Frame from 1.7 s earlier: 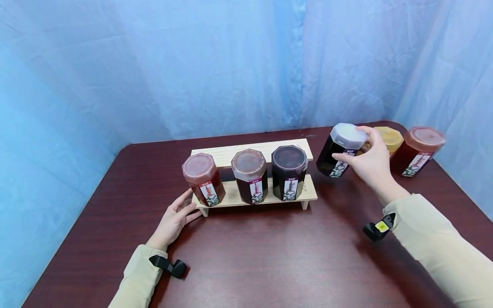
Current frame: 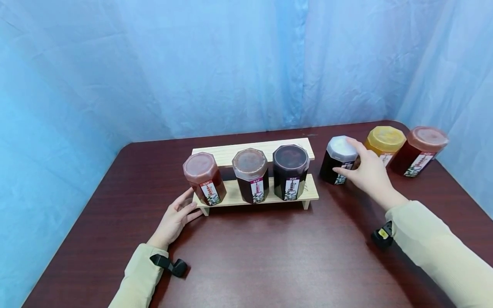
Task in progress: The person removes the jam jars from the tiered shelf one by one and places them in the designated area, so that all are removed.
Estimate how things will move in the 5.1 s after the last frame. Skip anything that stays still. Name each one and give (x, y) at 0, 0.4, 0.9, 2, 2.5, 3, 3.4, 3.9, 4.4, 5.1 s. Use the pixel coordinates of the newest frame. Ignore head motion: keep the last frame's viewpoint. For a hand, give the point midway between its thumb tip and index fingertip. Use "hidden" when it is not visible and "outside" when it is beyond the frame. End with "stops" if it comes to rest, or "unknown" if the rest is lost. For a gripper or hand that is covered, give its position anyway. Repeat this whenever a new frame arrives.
dark jam jar with white lid: (338, 160) (341, 157) (342, 155) stops
right hand: (343, 154) (347, 149) (348, 147) (349, 148) (351, 155) (344, 162) (334, 167) (324, 165) (314, 164) (297, 170)

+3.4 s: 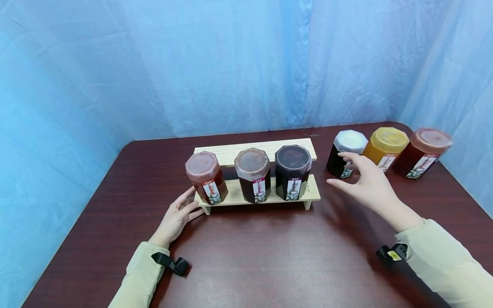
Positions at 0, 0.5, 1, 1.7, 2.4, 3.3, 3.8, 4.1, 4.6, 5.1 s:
right hand: (336, 168) (326, 165) (316, 164) (299, 170) (296, 175) stops

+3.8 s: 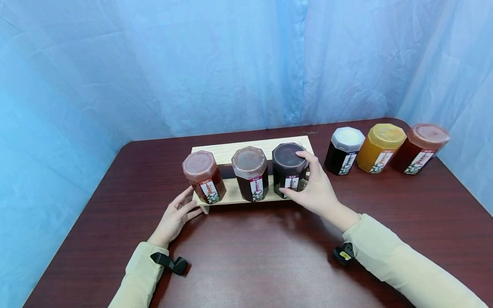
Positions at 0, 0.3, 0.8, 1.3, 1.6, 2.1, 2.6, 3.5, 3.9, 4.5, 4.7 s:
jam jar with dark purple lid: (289, 170) (289, 171) (289, 170) (289, 171) (289, 170) (296, 170) (311, 173) (356, 178) (377, 179) (405, 178) (410, 177)
right hand: (293, 172) (293, 171) (293, 171) (293, 171) (293, 170) (300, 172) (315, 176) (365, 180) (385, 180) (411, 174) (416, 172)

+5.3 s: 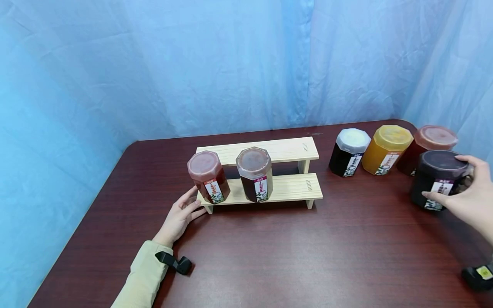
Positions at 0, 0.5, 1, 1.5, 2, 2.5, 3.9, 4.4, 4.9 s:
jam jar with dark purple lid: (438, 180) (445, 178) (447, 177) (449, 176) (448, 178) (447, 178) (451, 177) stops
right hand: (444, 171) (452, 169) (457, 172) (458, 175) (459, 175) (458, 175) (468, 175) (413, 183) (372, 183)

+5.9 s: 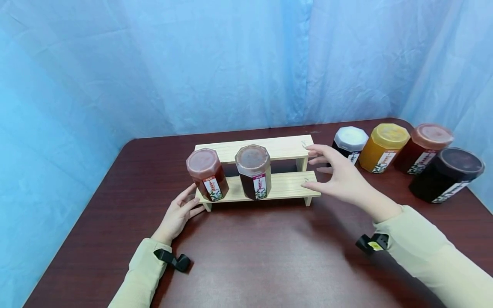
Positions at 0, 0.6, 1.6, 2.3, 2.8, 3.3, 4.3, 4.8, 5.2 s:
jam jar with brown lid and magenta label: (253, 173) (253, 173) (253, 173) (253, 172) (253, 173) (254, 172) (267, 171) (279, 172) (290, 175)
right hand: (307, 166) (282, 165) (261, 169) (258, 171) (258, 170) (258, 169) (272, 169) (284, 172) (295, 175)

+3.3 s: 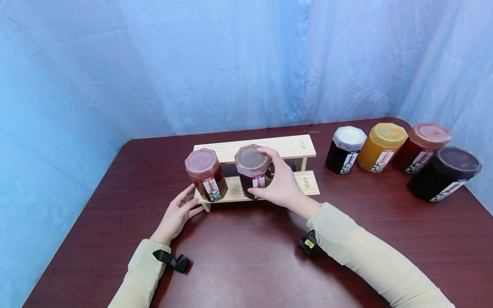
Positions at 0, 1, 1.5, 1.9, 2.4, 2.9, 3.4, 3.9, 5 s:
jam jar with brown lid and magenta label: (253, 172) (267, 171) (278, 172) (289, 175) (306, 178) (330, 173) (356, 175) (375, 175) (395, 176)
right hand: (257, 169) (271, 169) (283, 172) (294, 175) (311, 177) (335, 174) (362, 173) (380, 171) (399, 169)

